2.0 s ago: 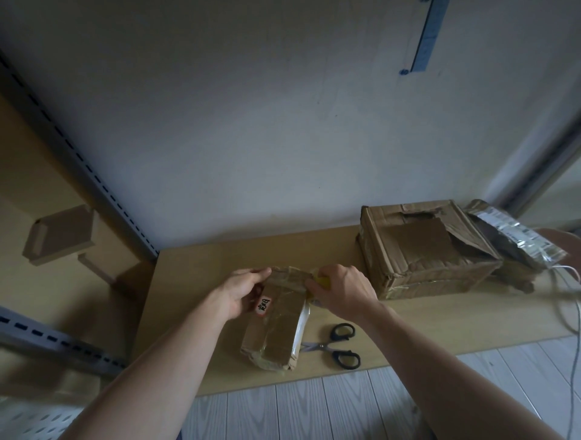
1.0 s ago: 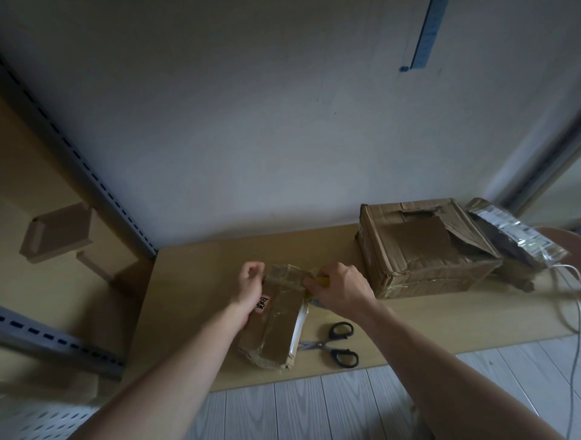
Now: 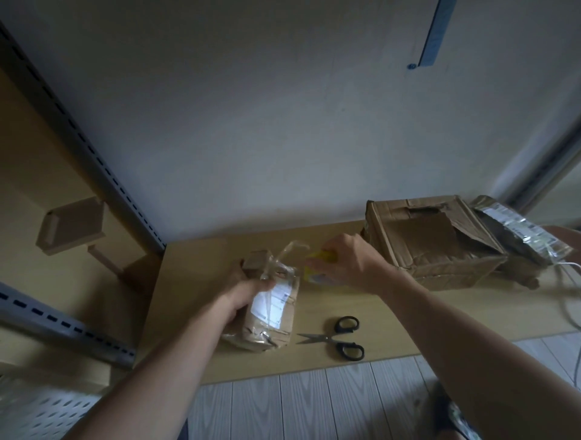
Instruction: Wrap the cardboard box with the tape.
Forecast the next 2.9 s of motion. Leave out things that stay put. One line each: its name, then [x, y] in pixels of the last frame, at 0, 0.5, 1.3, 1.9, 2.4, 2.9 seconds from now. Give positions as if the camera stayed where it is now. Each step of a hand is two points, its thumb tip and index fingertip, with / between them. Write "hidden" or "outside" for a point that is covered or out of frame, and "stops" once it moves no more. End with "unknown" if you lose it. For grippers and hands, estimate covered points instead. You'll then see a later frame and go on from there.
small cardboard box with white label: [264, 302] [268, 304] [263, 304] [256, 296] [239, 290] [259, 289]
yellow tape roll: [326, 267] [329, 275] [333, 281] [319, 260] [328, 250] [322, 255]
left hand: [274, 288]/[264, 266] [278, 293]/[270, 278] [268, 289]/[268, 272] [232, 264]/[260, 272] [211, 257]/[242, 265] [240, 255]/[276, 263]
right hand: [307, 258]/[336, 268] [313, 268]/[342, 275] [311, 272]/[344, 284] [296, 259]/[329, 265] [305, 248]/[342, 253] [297, 245]/[334, 262]

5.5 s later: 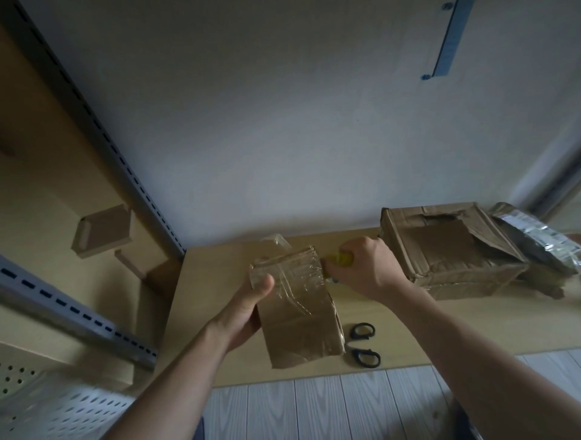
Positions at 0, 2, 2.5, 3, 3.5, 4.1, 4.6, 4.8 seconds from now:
small cardboard box with white label: [297, 307] [284, 316] [293, 318] [280, 273] [260, 240] [262, 239] [272, 239] [282, 242]
yellow tape roll: [343, 264] [323, 272] [320, 280] [323, 230] [347, 203] [353, 208] [349, 203] [347, 204]
left hand: [278, 273]/[297, 277] [253, 268]/[290, 290] [300, 307]/[276, 275] [280, 261]/[256, 227] [256, 227]/[232, 188] [248, 227]/[245, 197] [250, 229]/[264, 200] [259, 208]/[267, 197]
right hand: [323, 261]/[352, 273] [303, 265]/[337, 276] [302, 270]/[329, 281] [315, 216]/[342, 233] [328, 200]/[368, 210] [334, 205]/[369, 215] [326, 198]/[364, 214] [321, 199]/[361, 213]

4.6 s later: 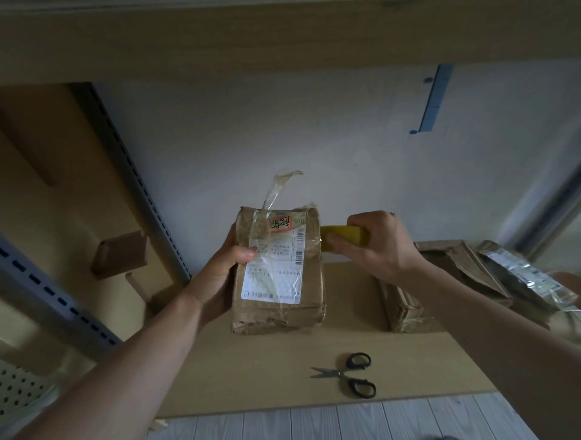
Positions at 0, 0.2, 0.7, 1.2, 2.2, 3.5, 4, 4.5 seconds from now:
small cardboard box with white label: [279, 269] [287, 271] [268, 259] [262, 258] [275, 257] [261, 253] [266, 257] [287, 257]
yellow tape roll: [346, 239] [344, 240] [341, 228] [365, 227] [338, 238] [363, 232] [351, 236] [351, 236]
left hand: [261, 259]/[273, 234] [269, 241]/[275, 230] [257, 221]/[269, 231] [241, 218]/[260, 234] [243, 220]/[286, 233] [248, 235]/[269, 239] [236, 239]/[269, 234] [249, 227]/[281, 238]
right hand: [327, 234]/[358, 250] [322, 235]/[356, 248] [343, 208]/[373, 234] [356, 220]/[379, 232] [312, 223]/[340, 242] [358, 211]/[383, 231] [334, 233]/[367, 244] [328, 234]/[358, 246]

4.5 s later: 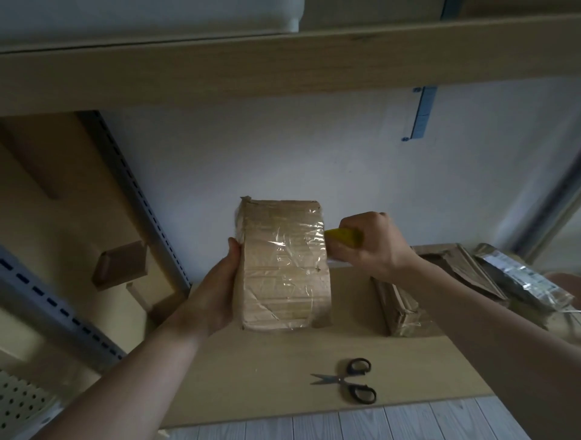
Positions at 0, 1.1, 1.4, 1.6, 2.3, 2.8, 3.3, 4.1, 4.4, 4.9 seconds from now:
small cardboard box with white label: [282, 264] [260, 258] [261, 257] [268, 259] [281, 277] [262, 265] [255, 261] [278, 262] [288, 280] [263, 261]
yellow tape roll: [345, 242] [357, 232] [362, 240] [344, 249] [332, 254] [328, 237] [353, 239] [345, 246] [347, 255] [334, 232]
left hand: [245, 236]/[277, 245] [229, 226]/[256, 236] [224, 227]/[261, 237] [223, 228]/[268, 234] [253, 233]/[296, 258] [242, 244]/[270, 250] [231, 234]/[261, 238] [236, 237]/[273, 244] [254, 235]/[278, 244] [234, 228]/[252, 231]
right hand: [322, 241]/[352, 252] [350, 216]/[377, 234] [337, 236]/[374, 247] [321, 238]/[354, 252] [307, 244]/[344, 256] [338, 205]/[346, 242] [342, 225]/[372, 241] [324, 237]/[355, 251] [328, 249]/[359, 258] [347, 213]/[357, 238]

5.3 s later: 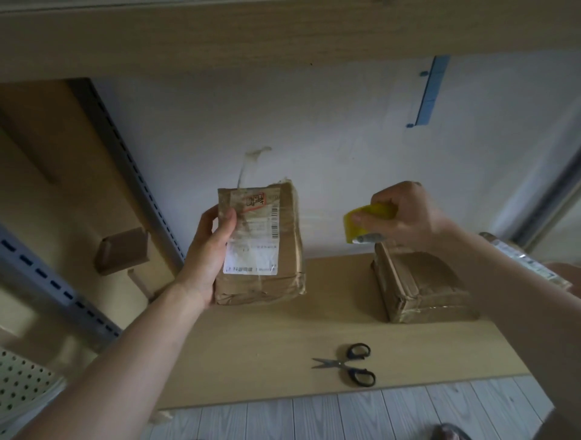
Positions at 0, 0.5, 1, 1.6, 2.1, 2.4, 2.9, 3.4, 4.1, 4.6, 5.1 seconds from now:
small cardboard box with white label: [260, 243] [263, 239] [275, 241] [281, 262] [265, 248] [256, 244] [262, 247] [277, 248] [264, 238] [243, 228] [260, 229]
yellow tape roll: [370, 223] [349, 226] [340, 231] [329, 240] [346, 219] [360, 222] [348, 233] [342, 236] [338, 221] [366, 218] [344, 230]
left hand: [236, 209]/[242, 213] [223, 211]/[264, 216] [228, 214]/[273, 218] [293, 247]/[290, 233] [263, 232]/[277, 230] [252, 230]/[269, 227] [251, 235]/[272, 233] [251, 222]/[275, 226] [249, 211]/[253, 217] [223, 198]/[235, 206] [224, 205]/[261, 212]
right hand: [350, 215]/[382, 227] [328, 218]/[360, 232] [317, 218]/[349, 237] [311, 224]/[334, 236] [347, 209]/[373, 225] [356, 207]/[377, 223] [335, 227]/[361, 236] [328, 226]/[346, 238] [342, 195]/[358, 223] [353, 209]/[370, 219] [329, 225]/[348, 231]

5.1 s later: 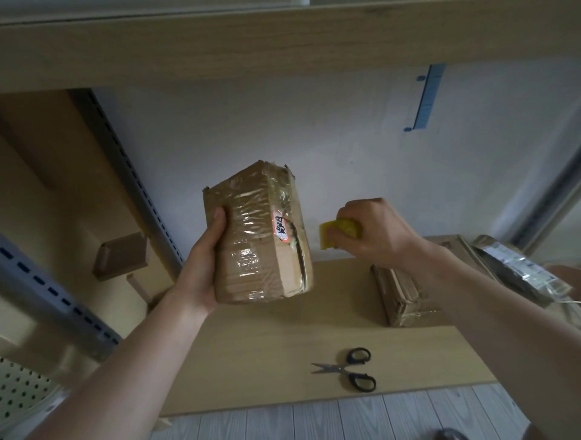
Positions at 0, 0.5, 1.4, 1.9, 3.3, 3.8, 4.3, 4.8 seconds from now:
small cardboard box with white label: [259, 234] [276, 233] [260, 240] [255, 241] [287, 258] [271, 246] [252, 234] [266, 236]
yellow tape roll: [343, 234] [329, 236] [324, 221] [352, 228] [347, 249] [345, 223] [362, 230] [344, 244]
left hand: [223, 211]/[259, 217] [239, 222]/[276, 224] [230, 222]/[263, 219] [224, 228]/[258, 226] [270, 236]/[281, 230] [253, 226]/[267, 219] [224, 221]/[250, 214] [225, 227]/[258, 221]
right hand: [327, 229]/[346, 236] [311, 233]/[324, 242] [332, 190]/[326, 216] [333, 215]/[359, 229] [318, 241]/[344, 244] [354, 194]/[351, 216] [340, 221]/[365, 228] [315, 232]/[348, 240]

